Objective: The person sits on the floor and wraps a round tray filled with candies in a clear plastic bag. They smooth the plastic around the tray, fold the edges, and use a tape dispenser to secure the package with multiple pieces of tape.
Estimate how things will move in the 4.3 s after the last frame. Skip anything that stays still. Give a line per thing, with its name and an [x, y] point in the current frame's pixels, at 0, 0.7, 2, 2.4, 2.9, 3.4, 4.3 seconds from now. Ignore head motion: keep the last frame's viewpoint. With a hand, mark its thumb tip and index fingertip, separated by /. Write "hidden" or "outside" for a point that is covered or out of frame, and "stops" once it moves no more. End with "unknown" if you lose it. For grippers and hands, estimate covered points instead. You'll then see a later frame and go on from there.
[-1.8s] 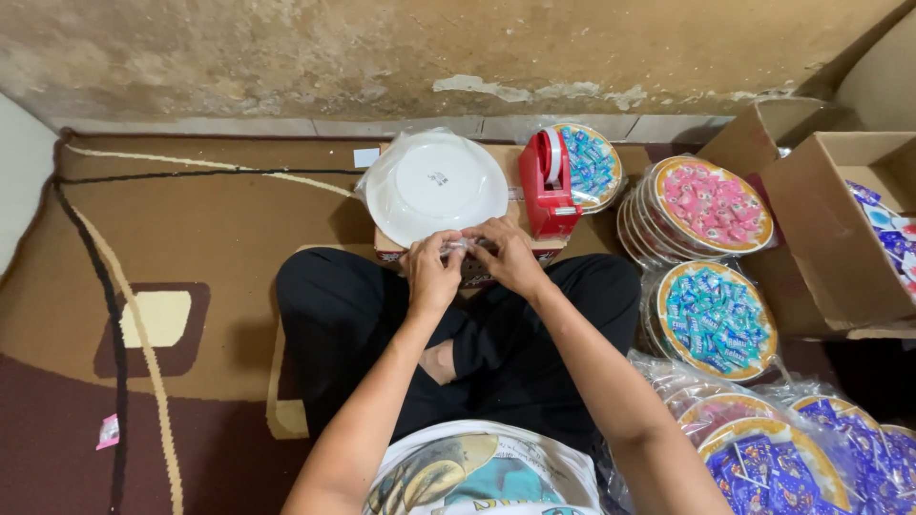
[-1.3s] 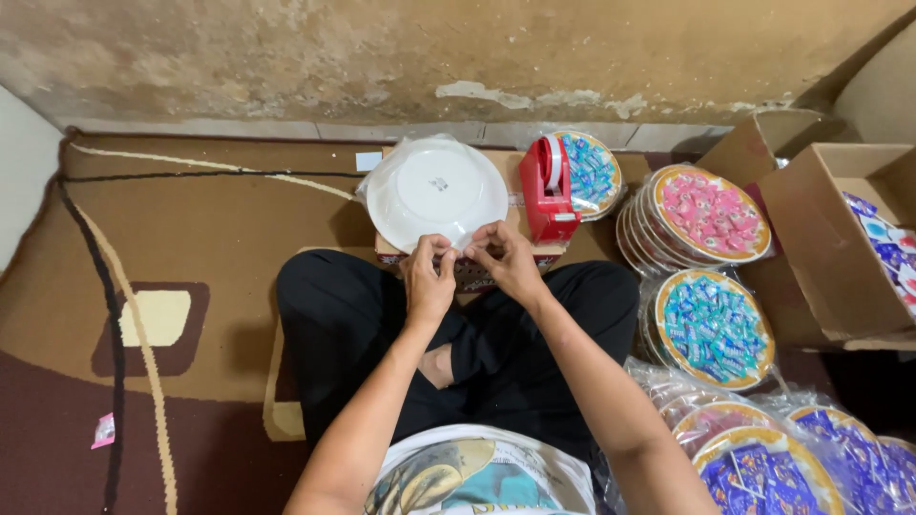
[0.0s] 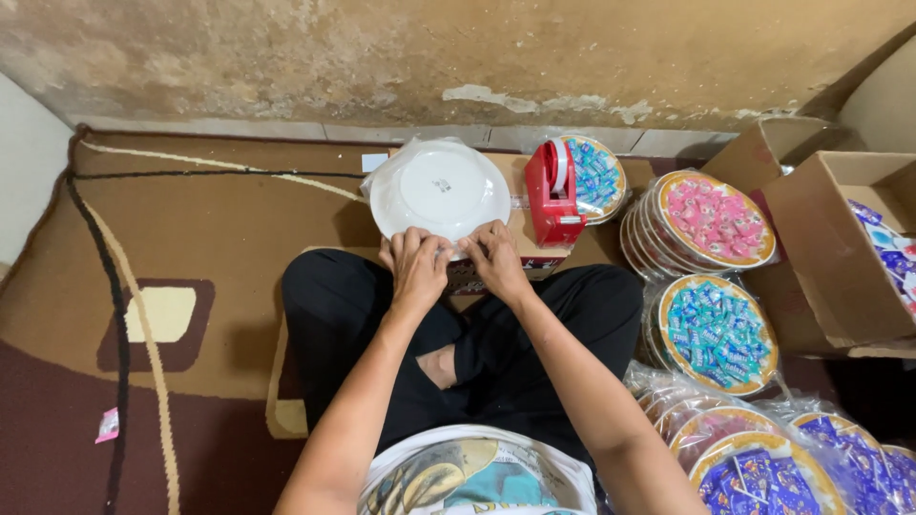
strip of clear tape: hidden hidden hidden hidden [571, 212] [570, 224] [572, 234]
left hand: [450, 254]/[444, 251] [453, 238]/[443, 210] stops
right hand: [461, 241]/[469, 251] [464, 235]/[472, 245] [481, 226]/[484, 228] [597, 214]/[597, 212] [568, 214]/[575, 218] [575, 221]/[577, 228] [569, 234]/[566, 240]

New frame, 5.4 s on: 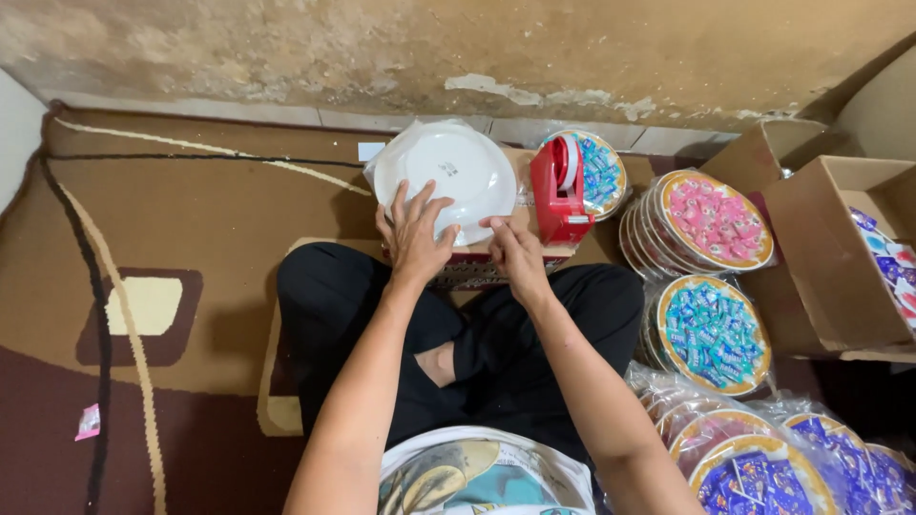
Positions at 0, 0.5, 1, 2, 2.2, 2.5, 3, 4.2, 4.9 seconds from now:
round candy tray in clear plastic bag: [445, 183] [445, 184] [446, 182] [443, 184] [446, 183] [447, 183] [452, 207] [458, 203] [458, 183]
left hand: [456, 228]/[452, 206] [457, 229]/[452, 207] [456, 230]/[453, 207] [453, 229]/[451, 206] [456, 230]/[452, 206] [453, 201]/[411, 181] [436, 227]/[418, 194] [435, 197]/[460, 195] [453, 257]/[457, 236]
right hand: [499, 220]/[483, 222] [483, 217]/[467, 219] [466, 230]/[466, 223] [474, 255]/[460, 222] [488, 246]/[485, 214] [505, 258]/[504, 229] [524, 264]/[523, 240] [503, 266]/[489, 256] [486, 255]/[475, 243]

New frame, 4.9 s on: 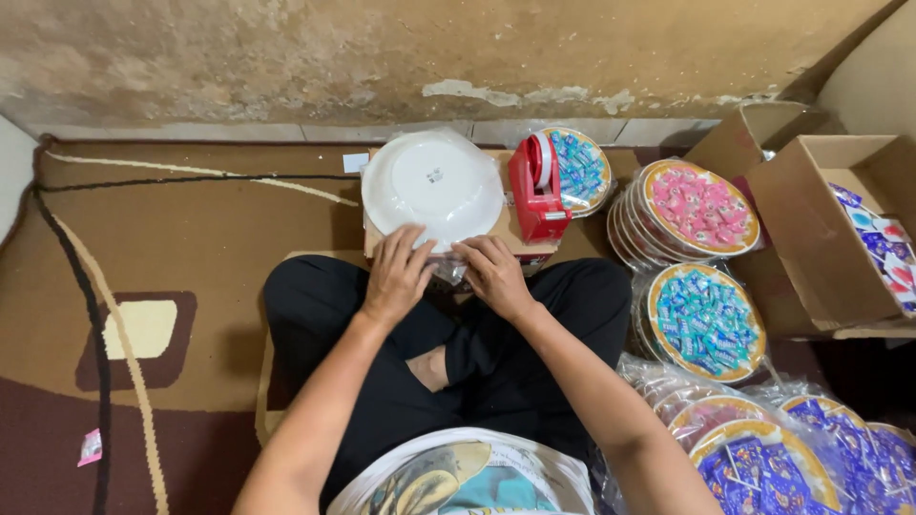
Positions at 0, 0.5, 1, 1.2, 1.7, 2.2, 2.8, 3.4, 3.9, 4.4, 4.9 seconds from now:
left hand: [434, 263]/[435, 242] [437, 253]/[437, 256] [436, 248]/[434, 251] [439, 242]/[436, 242] [439, 243]/[429, 234] [444, 244]/[441, 237] [440, 245]/[442, 245] [438, 240]/[433, 214] [444, 239]/[436, 212] stops
right hand: [466, 259]/[452, 248] [455, 262]/[454, 250] [453, 251]/[455, 246] [449, 246]/[454, 241] [461, 239]/[452, 232] [453, 246]/[448, 235] [453, 248]/[453, 245] [455, 239]/[457, 234] [459, 236]/[462, 236] [461, 235]/[466, 233] [518, 222]/[514, 220]

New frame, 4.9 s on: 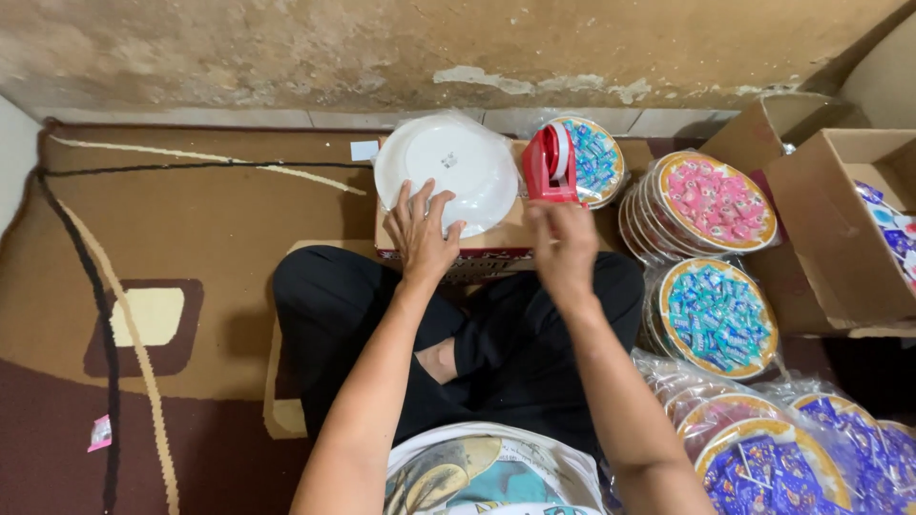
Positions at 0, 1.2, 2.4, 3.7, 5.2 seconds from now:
strip of clear tape: hidden [570, 200] [576, 216] [489, 213] [478, 217]
right hand: [535, 213]/[530, 211] [570, 200]/[575, 199] [571, 214]/[571, 219] [478, 223]/[501, 198] [470, 228]/[480, 213]

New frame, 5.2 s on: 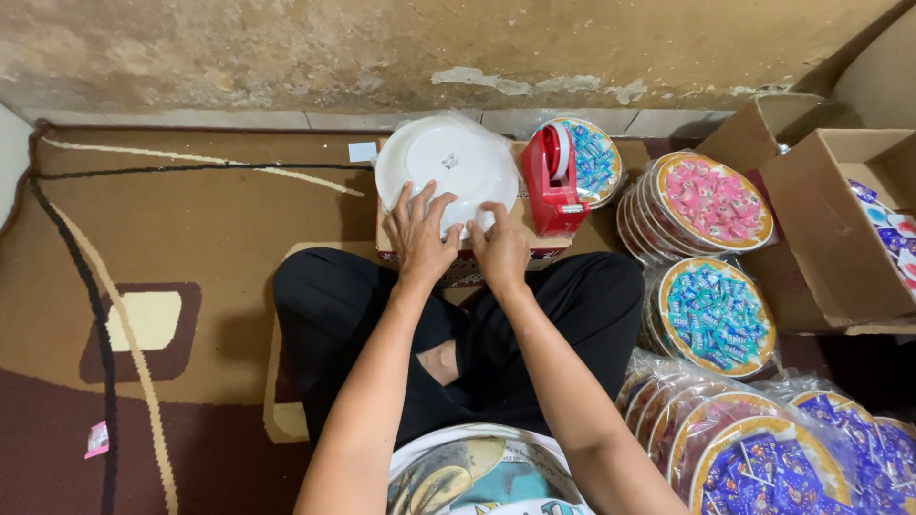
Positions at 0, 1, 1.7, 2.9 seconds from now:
left hand: [459, 228]/[455, 202] [457, 228]/[453, 199] [444, 219]/[434, 197] [380, 131]/[365, 132]
right hand: [471, 228]/[480, 213] [487, 249]/[467, 221] [480, 231]/[482, 204] [508, 172]/[503, 162]

